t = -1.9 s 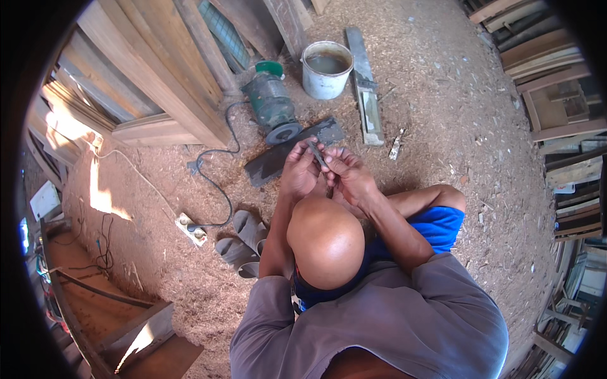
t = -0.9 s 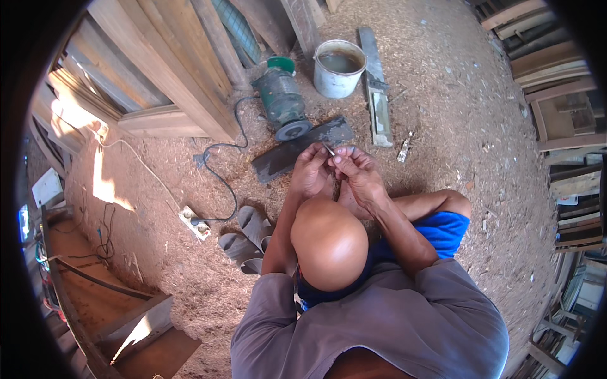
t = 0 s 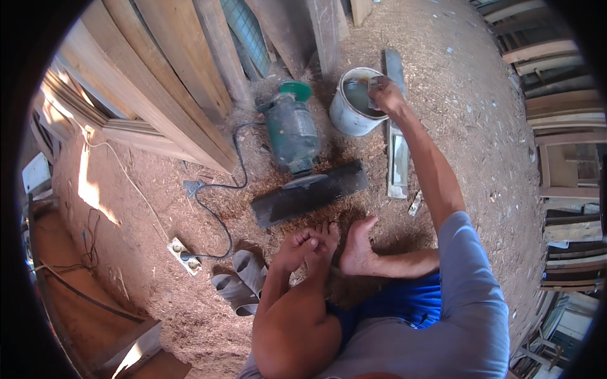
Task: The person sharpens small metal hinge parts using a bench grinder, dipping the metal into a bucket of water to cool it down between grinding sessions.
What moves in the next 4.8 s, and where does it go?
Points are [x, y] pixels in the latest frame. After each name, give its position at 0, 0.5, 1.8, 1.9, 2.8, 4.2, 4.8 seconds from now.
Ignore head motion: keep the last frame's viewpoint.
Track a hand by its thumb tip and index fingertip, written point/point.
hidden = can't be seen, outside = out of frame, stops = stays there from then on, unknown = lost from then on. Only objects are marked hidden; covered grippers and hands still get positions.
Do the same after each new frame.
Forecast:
small slotted metal plate: [373, 93] hidden [325, 198] [319, 199] [303, 189] [302, 186] [307, 185]
left hand: [318, 241]/[323, 242] [298, 247]/[304, 243] [315, 207]/[313, 206] [311, 208]/[309, 207] [291, 196]/[290, 195] [292, 188]/[292, 189] [296, 187]/[296, 187]
right hand: [372, 89]/[372, 84] [368, 98]/[368, 98] [333, 198]/[331, 196] [329, 199]/[327, 197] [316, 186]/[314, 186] [316, 184]/[314, 185] [320, 183]/[319, 183]

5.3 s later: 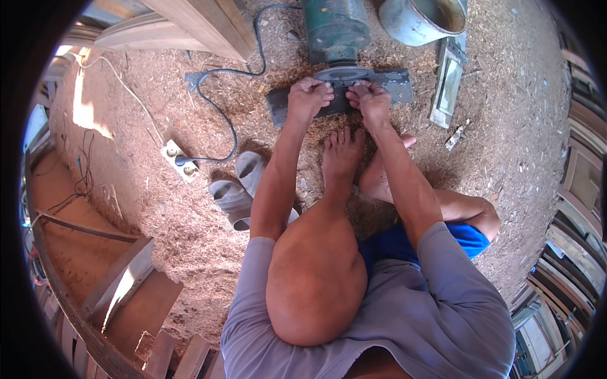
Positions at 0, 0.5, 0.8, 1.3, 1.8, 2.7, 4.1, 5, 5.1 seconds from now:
small slotted metal plate: [340, 83] [338, 84] [336, 84] [338, 84] [336, 84] [333, 118] [318, 133] stops
left hand: [326, 84]/[326, 85] [325, 84]/[324, 84] [322, 84]/[322, 85] [326, 83]/[326, 84] [324, 83]/[324, 83] [322, 106]/[323, 100] [307, 131]/[324, 124] [300, 125]/[321, 124] [298, 125]/[320, 124]
right hand: [357, 83]/[356, 84] [355, 84]/[354, 85] [352, 83]/[351, 84] [355, 85]/[354, 85] [354, 83]/[353, 83] [345, 127]/[343, 125] [334, 141]/[329, 142] stops

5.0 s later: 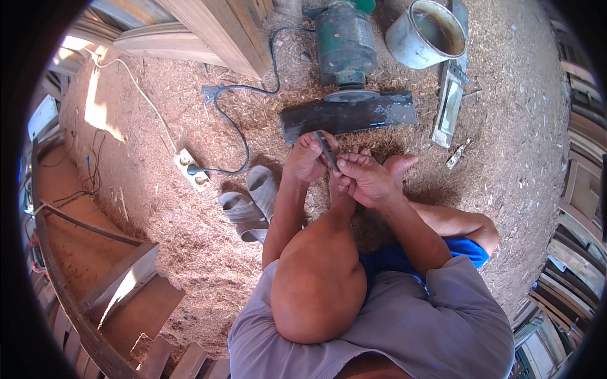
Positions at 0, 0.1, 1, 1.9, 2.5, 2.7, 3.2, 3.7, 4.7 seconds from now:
small slotted metal plate: [328, 152] [328, 152] [328, 147] [412, 162] [458, 177] [471, 173] [475, 171] [473, 168] [460, 172]
left hand: [311, 142]/[330, 143] [310, 142]/[330, 143] [327, 157]/[344, 144] [415, 147]/[417, 142] [453, 146]/[464, 137] [461, 144]/[468, 138] [465, 149]/[464, 153] [462, 151]/[460, 154] [456, 150]/[464, 144]
right hand: [343, 161]/[338, 161] [343, 161]/[338, 162] [341, 157]/[334, 155] [410, 181]/[410, 175] [467, 205]/[466, 185] [481, 207]/[484, 190] [485, 198]/[486, 187] [482, 196]/[482, 184] [466, 190]/[464, 181]

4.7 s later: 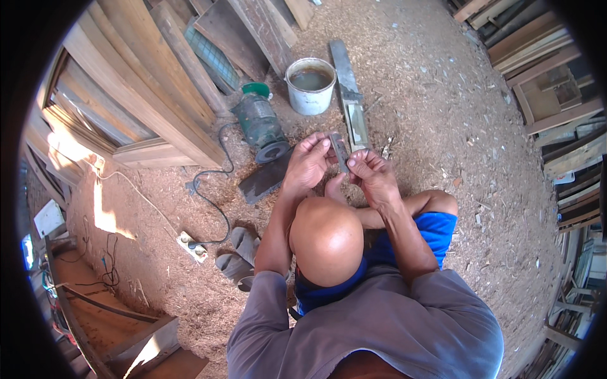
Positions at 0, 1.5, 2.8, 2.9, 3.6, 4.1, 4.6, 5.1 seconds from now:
small slotted metal plate: [340, 153] [327, 160] [294, 174] [294, 174] [287, 163] [285, 162] [287, 161] [283, 163]
left hand: [325, 141]/[334, 134] [326, 163]/[346, 157] [286, 182]/[285, 182] [285, 183]/[284, 183] [277, 169]/[277, 169] stops
right hand: [352, 160]/[349, 156] [339, 167]/[334, 166] [305, 172]/[305, 171] [303, 173]/[303, 172] [293, 162]/[297, 161] stops

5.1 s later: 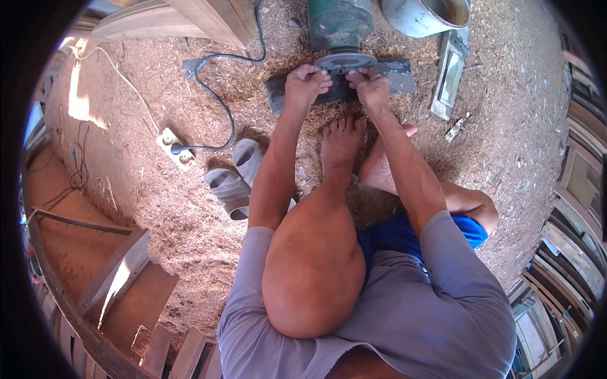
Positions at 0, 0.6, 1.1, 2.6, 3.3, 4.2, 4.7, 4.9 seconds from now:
small slotted metal plate: [339, 71] [344, 71] [341, 71] [329, 71] [335, 71] [340, 70] [330, 75] [324, 87]
left hand: [324, 71]/[322, 72] [329, 71]/[327, 72] [325, 71]/[325, 71] [315, 71]/[315, 72] [319, 70]/[319, 71] [325, 70]/[324, 69] [314, 76]/[313, 75] [305, 85]/[308, 83]
right hand: [350, 73]/[354, 73] [357, 73]/[358, 72] [354, 70]/[356, 70] [341, 72]/[345, 72] [347, 71]/[348, 71] [353, 72]/[356, 71] [344, 78]/[344, 76] [344, 97]/[340, 92]

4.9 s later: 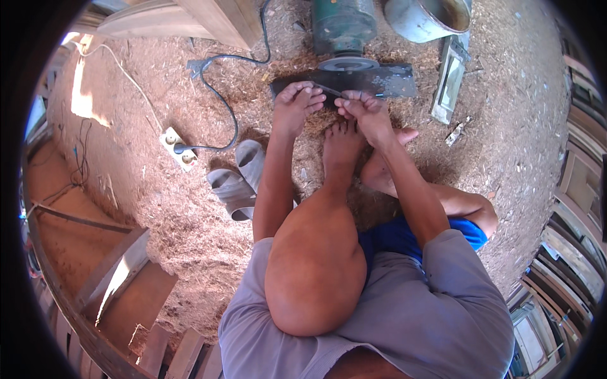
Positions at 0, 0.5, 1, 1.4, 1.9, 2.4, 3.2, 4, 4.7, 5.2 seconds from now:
small slotted metal plate: [327, 90] [340, 109] [345, 102] [327, 117] [326, 118] [326, 124] [328, 115] [382, 127] [436, 131] [450, 130]
left hand: [309, 88]/[311, 86] [336, 95]/[333, 85] [339, 113]/[342, 92] [310, 109]/[338, 97] [313, 110]/[335, 101] [302, 106]/[329, 104] [331, 123]/[347, 111] [376, 113]/[381, 107] [434, 165]/[441, 103] [451, 149]/[447, 131]
right hand: [347, 100]/[343, 95] [349, 116]/[347, 114] [354, 110]/[350, 108] [339, 124]/[332, 121] [340, 127]/[331, 117] [337, 130]/[329, 125] [339, 121]/[330, 115] [393, 141]/[391, 140] [442, 144]/[440, 142] [457, 140]/[450, 143]

